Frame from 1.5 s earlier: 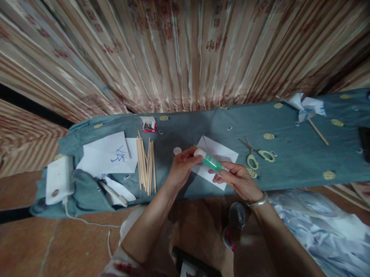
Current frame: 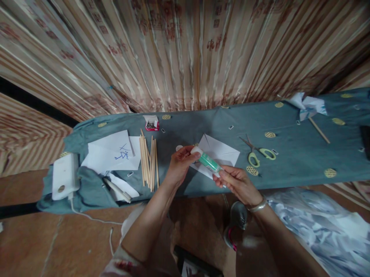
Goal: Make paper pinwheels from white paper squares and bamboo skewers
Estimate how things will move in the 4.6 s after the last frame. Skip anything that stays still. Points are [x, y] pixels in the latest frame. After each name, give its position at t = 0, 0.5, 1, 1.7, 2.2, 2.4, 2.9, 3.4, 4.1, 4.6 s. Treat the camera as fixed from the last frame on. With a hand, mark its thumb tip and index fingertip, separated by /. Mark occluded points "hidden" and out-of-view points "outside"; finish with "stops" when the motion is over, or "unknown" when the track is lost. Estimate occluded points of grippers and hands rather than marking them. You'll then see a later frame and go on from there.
green and white glue stick: [209, 162] [209, 163] [230, 159] [233, 148] [227, 147] [226, 146] [225, 146] [223, 147] [219, 150] [223, 151]
left hand: [202, 154]/[198, 151] [202, 156]/[199, 151] [216, 164]/[211, 153] [218, 180]/[220, 166] stops
right hand: [218, 172]/[213, 176] [221, 173]/[216, 176] [232, 161]/[233, 158] [223, 150]/[227, 154] [216, 152]/[224, 153] [215, 152]/[223, 152] [214, 152]/[221, 151] [212, 153]/[219, 151] [210, 157]/[216, 155] [213, 159]/[220, 158]

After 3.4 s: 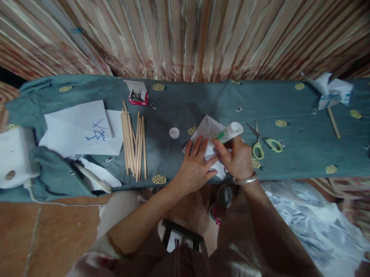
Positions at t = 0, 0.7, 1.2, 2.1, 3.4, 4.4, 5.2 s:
green and white glue stick: [227, 134] [223, 137] [227, 139] [232, 137] [225, 135] [254, 143] [240, 155]
white glue stick cap: [174, 133] [174, 133] [174, 133] [174, 133] [174, 133] [175, 134] [211, 158]
left hand: [216, 173]/[218, 156] [215, 173]/[217, 158] [215, 173]/[218, 156] [215, 173]/[220, 156] [215, 173]/[220, 157] [175, 138]/[179, 128] [215, 161]/[209, 148]
right hand: [213, 141]/[221, 139] [210, 146]/[217, 143] [214, 149]/[221, 147] [219, 144]/[226, 142] [214, 145]/[219, 142] [266, 137]/[248, 141] [254, 158]/[245, 154]

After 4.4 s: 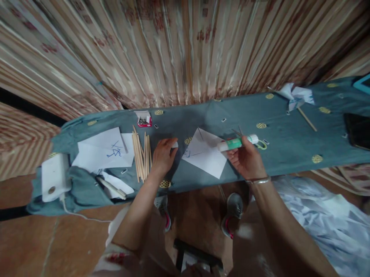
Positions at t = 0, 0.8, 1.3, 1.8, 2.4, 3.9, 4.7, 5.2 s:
green and white glue stick: [237, 143] [224, 153] [224, 153] [216, 155] [180, 142] [172, 144] stops
white glue stick cap: [175, 145] [200, 155] [199, 155] [196, 157] [166, 150] [160, 153] stops
left hand: [176, 148]/[178, 140] [204, 158]/[201, 151] [205, 161]/[200, 151] [202, 163]/[199, 153] [177, 151]/[174, 143] [207, 165]/[210, 160] [206, 160]/[208, 161] [206, 161]/[208, 161]
right hand: [242, 136]/[232, 142] [231, 151]/[228, 151] [228, 152]/[225, 153] [217, 152]/[216, 154] [206, 155]/[207, 152] [214, 159]/[212, 160] [212, 156]/[211, 159] [212, 156]/[212, 159]

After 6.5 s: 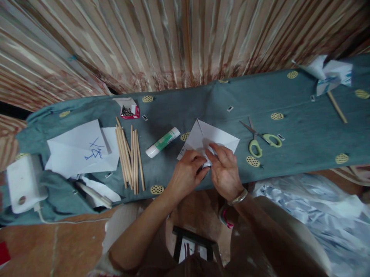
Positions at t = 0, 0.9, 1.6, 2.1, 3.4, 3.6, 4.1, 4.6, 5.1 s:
white paper square with diagonal cuts: [207, 144] [206, 151] [207, 157] [207, 159] [205, 158] stops
left hand: [209, 168]/[208, 165] [190, 159]/[199, 158] [212, 186]/[213, 180] [207, 182]/[210, 178] [204, 184]/[209, 178] [205, 184]/[209, 179] [204, 184]/[208, 178] [203, 184]/[208, 179] [203, 185]/[206, 181]
right hand: [211, 161]/[202, 150] [230, 147]/[232, 137] [233, 171]/[228, 167] [218, 172]/[217, 171] [208, 168]/[211, 168] [208, 168]/[211, 167] [209, 171]/[204, 165] [209, 171]/[202, 164] [206, 174]/[196, 164]

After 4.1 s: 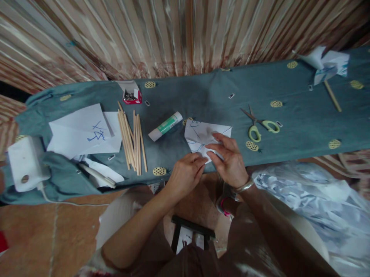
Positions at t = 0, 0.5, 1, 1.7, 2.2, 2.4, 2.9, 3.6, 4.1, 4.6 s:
white paper square with diagonal cuts: [206, 142] [206, 141] [205, 141] [207, 142] [205, 138] [207, 139] [214, 145] [216, 147] [213, 136] [213, 137]
left hand: [204, 165]/[209, 161] [204, 165]/[208, 162] [203, 167]/[207, 164] [195, 160]/[201, 157] [210, 164]/[211, 156] [213, 166]/[213, 159] [212, 167]/[213, 165] [213, 168]/[216, 164] [211, 158]/[215, 150] [210, 159]/[217, 151]
right hand: [210, 152]/[205, 148] [209, 153]/[203, 147] [206, 157]/[197, 147] [228, 133]/[230, 120] [229, 146]/[225, 140] [231, 152]/[226, 146] [241, 164]/[232, 150] [231, 166]/[218, 152] [223, 159]/[214, 145] [228, 165]/[221, 154]

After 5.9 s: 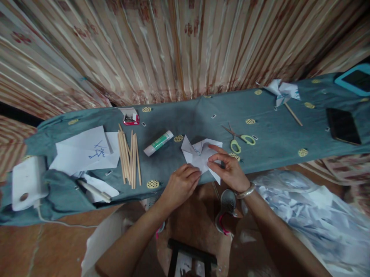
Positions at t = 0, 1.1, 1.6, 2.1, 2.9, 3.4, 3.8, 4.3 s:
right hand: [207, 163]/[208, 165] [203, 161]/[203, 162] [203, 161]/[203, 161] [203, 161]/[203, 162] [203, 162]/[198, 158] stops

